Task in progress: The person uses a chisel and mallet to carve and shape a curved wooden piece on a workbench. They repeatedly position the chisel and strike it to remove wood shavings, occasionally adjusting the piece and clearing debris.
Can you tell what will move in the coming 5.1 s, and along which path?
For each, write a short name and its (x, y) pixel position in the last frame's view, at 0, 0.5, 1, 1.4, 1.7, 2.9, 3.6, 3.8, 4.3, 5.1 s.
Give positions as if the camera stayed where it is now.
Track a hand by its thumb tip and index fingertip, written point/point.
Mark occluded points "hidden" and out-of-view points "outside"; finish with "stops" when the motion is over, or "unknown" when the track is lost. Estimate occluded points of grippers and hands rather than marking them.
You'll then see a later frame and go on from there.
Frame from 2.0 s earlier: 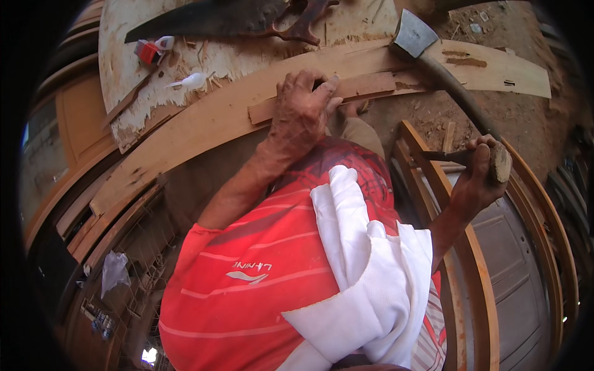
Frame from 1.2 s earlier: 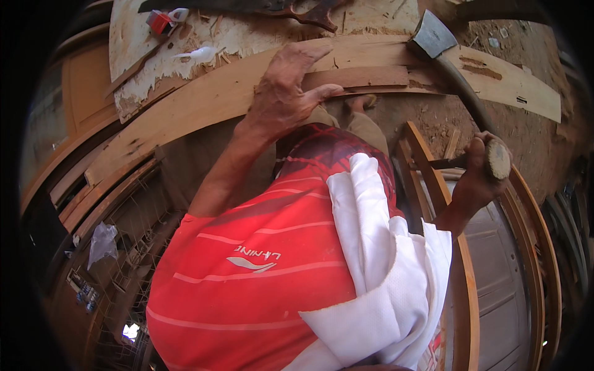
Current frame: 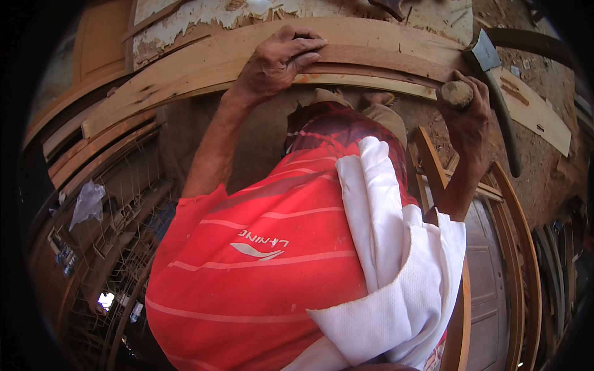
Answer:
short reddish-brown wooden strip: (373, 58) (377, 57) (380, 65) (384, 70) (384, 74) (391, 64) (390, 60) (391, 62) (389, 59) (392, 40)
wooden-handled chisel: (455, 96) (454, 97) (448, 109) (444, 119) (445, 123) (437, 101) (481, 113) (551, 199) (517, 145) (513, 138)
left hand: (317, 59)/(322, 43) (318, 58)/(324, 44) (321, 67)/(323, 50) (317, 71)/(321, 51) (313, 76)/(316, 56) (313, 59)/(327, 45) (343, 62)/(335, 48) (348, 67)/(342, 47) (347, 62)/(347, 46) (346, 43)/(344, 33)
right hand: (441, 95)/(456, 72) (441, 97)/(457, 72) (436, 106)/(454, 74) (425, 108)/(452, 83) (425, 111)/(452, 86) (421, 95)/(449, 78) (460, 101)/(487, 94) (570, 210)/(582, 199) (536, 137)/(532, 133) (531, 144)/(545, 138)

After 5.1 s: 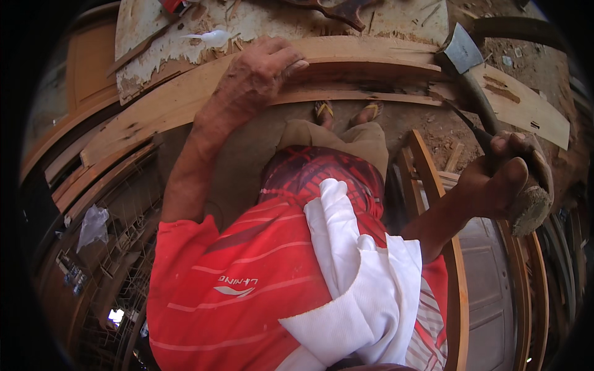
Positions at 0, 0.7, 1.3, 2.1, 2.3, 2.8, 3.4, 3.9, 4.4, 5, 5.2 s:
short reddish-brown wooden strip: (353, 54) (285, 43) (278, 77) (249, 77) (244, 79) (244, 82) (244, 91) (228, 71) (220, 72) stops
wooden-handled chisel: (494, 153) (493, 158) (495, 154) (493, 149) (490, 143) (501, 148) (499, 128) (498, 110) (475, 81) (427, 9) (434, 16)
hatchet with wooden handle: (475, 93) (475, 93) (475, 93) (475, 93) (475, 93) (475, 93) (475, 93) (475, 93) (475, 93) (477, 96) (464, 100)
left hand: (302, 66)/(300, 55) (231, 84)/(228, 77) (234, 108)/(231, 94) (207, 110)/(204, 89) (207, 110)/(198, 91) (207, 108)/(196, 90) (211, 121)/(197, 104) (197, 103)/(187, 88) (292, 88)/(274, 44) (450, 33)/(455, 27) (461, 38)/(464, 35)
right hand: (516, 161)/(535, 150) (511, 160)/(520, 140) (526, 157)/(521, 135) (517, 186)/(542, 166) (520, 203)/(546, 169) (552, 239)/(558, 171) (554, 182)/(556, 135) (529, 87)/(538, 84) (482, 40)/(484, 43) (469, 103)/(488, 97) (455, 106)/(471, 103)

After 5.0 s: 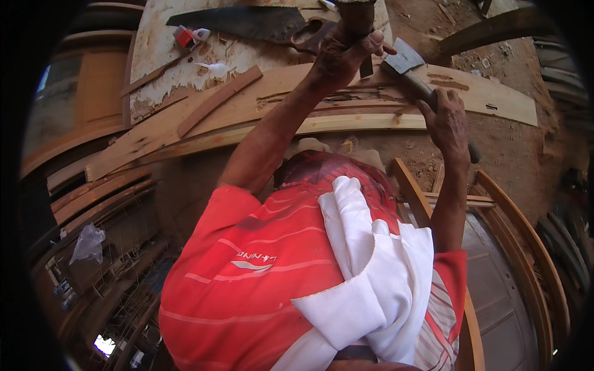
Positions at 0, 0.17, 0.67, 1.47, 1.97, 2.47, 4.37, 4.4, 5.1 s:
short reddish-brown wooden strip: (219, 98) (219, 98) (219, 98) (219, 98) (219, 98) (219, 98) (318, 102) (318, 103) (284, 69)
wooden-handled chisel: (359, 30) (359, 32) (376, 36) (390, 44) (410, 59) (405, 57) (389, 55) stops
hatchet with wooden handle: (427, 93) (417, 100) (446, 154) (430, 150) (523, 166) (550, 171) (420, 182) (419, 183) (424, 178)
left hand: (377, 41)/(382, 37) (383, 41)/(387, 39) (393, 36)/(383, 52) (363, 39)/(410, 39) (424, 79)/(420, 75) (423, 83)/(423, 74) (342, 106)/(347, 88) (342, 106)/(346, 88) (294, 74)/(289, 56)
right hand: (420, 100)/(437, 91) (409, 105)/(424, 101) (444, 142)/(436, 133) (416, 145)/(421, 137) (536, 126)/(543, 119) (546, 114)/(559, 120) (411, 172)/(412, 172) stops

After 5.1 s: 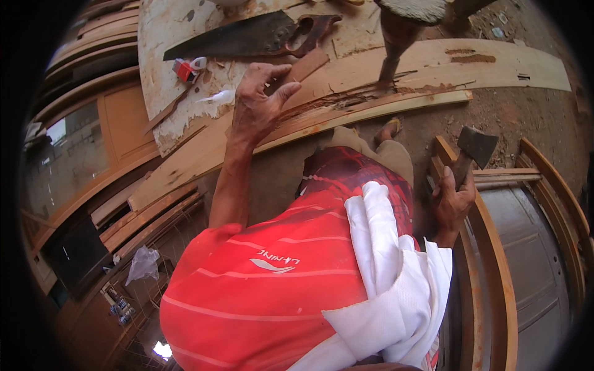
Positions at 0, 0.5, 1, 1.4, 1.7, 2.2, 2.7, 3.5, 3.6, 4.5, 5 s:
short reddish-brown wooden strip: (290, 80) (244, 62) stops
wooden-handled chisel: (397, 42) (397, 42) (368, 33) (382, 30) (385, 31) (408, 31) (407, 25) (402, 30) (399, 33) (379, 28) (395, 33)
hatchet with wooden handle: (461, 173) (450, 169) (448, 188) (445, 189) (444, 187) (490, 182) (496, 95) (534, 152) (528, 157) (496, 94) (513, 130)
left hand: (298, 86)/(288, 67) (443, 51)/outside (396, 7)/(380, 34) (417, 11)/(390, 40) (424, 13)/(395, 35) (454, 24)/(436, 36) (438, 41)/(436, 29) (445, 17)/(429, 9) (441, 19)/(430, 6) outside/(382, 13) (421, 20)/(397, 34)
right hand: (447, 167)/(448, 167) (435, 162)/(437, 163) (435, 180)/(438, 180) (433, 180)/(436, 182) (433, 179)/(436, 180) (469, 172)/(481, 163) (469, 106)/(492, 76) (499, 138)/(518, 144) (493, 140)/(513, 143) (465, 92)/(489, 85) (481, 120)/(502, 118)

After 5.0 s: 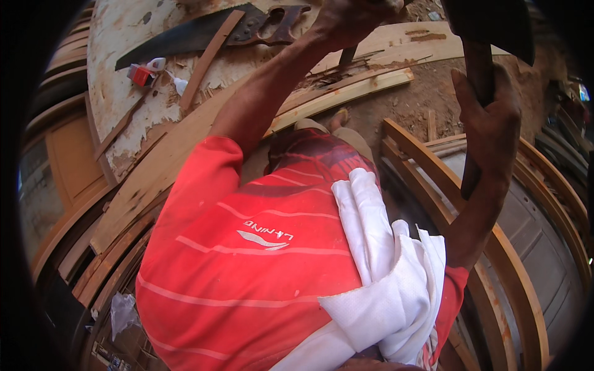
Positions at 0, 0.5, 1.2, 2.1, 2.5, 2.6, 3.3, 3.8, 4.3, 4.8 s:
wooden-handled chisel: (360, 20) (364, 21) (357, 21) (345, 17) (345, 21) (351, 21) (343, 21) (335, 21) (350, 23) (334, 22)
hatchet with wooden handle: (481, 79) (475, 52) (478, 95) (460, 60) (460, 81) (464, 86) (467, 80) (450, 48) (468, 87) (468, 84)
left hand: (393, 6)/(370, 18) (398, 17)/(382, 2) (399, 7)/(380, 15) (370, 13)/(354, 7) (377, 11)/(357, 11) (381, 16)/(362, 7) (379, 15)/(360, 6) (361, 23)/(348, 18) (386, 16)/(368, 16) (368, 13)/(349, 10)
right hand: (457, 74)/(470, 73) (464, 51)/(481, 37) (453, 90)/(468, 90) (434, 59)/(453, 46) (439, 82)/(456, 77) (440, 86)/(458, 81) (437, 81)/(455, 73) (432, 58)/(450, 44) (446, 88)/(463, 80) (441, 82)/(460, 76)

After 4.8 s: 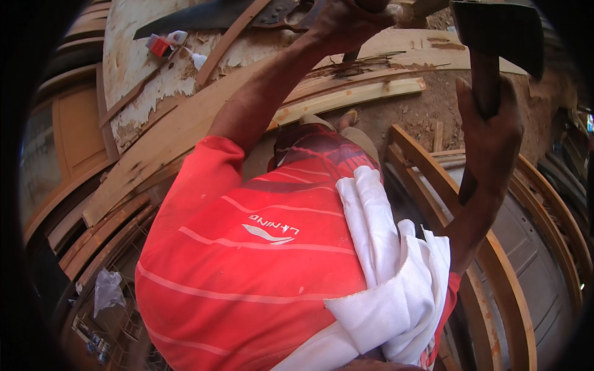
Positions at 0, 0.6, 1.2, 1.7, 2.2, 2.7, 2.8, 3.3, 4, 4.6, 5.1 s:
wooden-handled chisel: (365, 17) (355, 20) (345, 21) (347, 17) (336, 14) (348, 12) (346, 11) (358, 16) (348, 8) (350, 12) (364, 13)
hatchet with wooden handle: (486, 90) (462, 55) (471, 78) (446, 51) (491, 74) (481, 70) (471, 63) (541, 86) (464, 54) (478, 79) (487, 69)
left hand: (398, 13)/(380, 8) (386, 26)/(366, 23) (374, 15)/(356, 22) (368, 28)/(348, 20) (359, 8)/(347, 8) (375, 15)/(362, 13) (377, 15)/(367, 10) (384, 23)/(375, 15) (373, 5)/(362, 8) (379, 18)/(366, 13) (391, 19)/(385, 12)
right hand: (462, 84)/(480, 82) (445, 59)/(462, 48) (448, 78)/(465, 76) (436, 55)/(455, 47) (461, 72)/(479, 66) (451, 67)/(468, 62) (445, 64)/(462, 58) (511, 44)/(528, 53) (442, 62)/(462, 53) (453, 77)/(471, 78) (453, 68)/(477, 64)

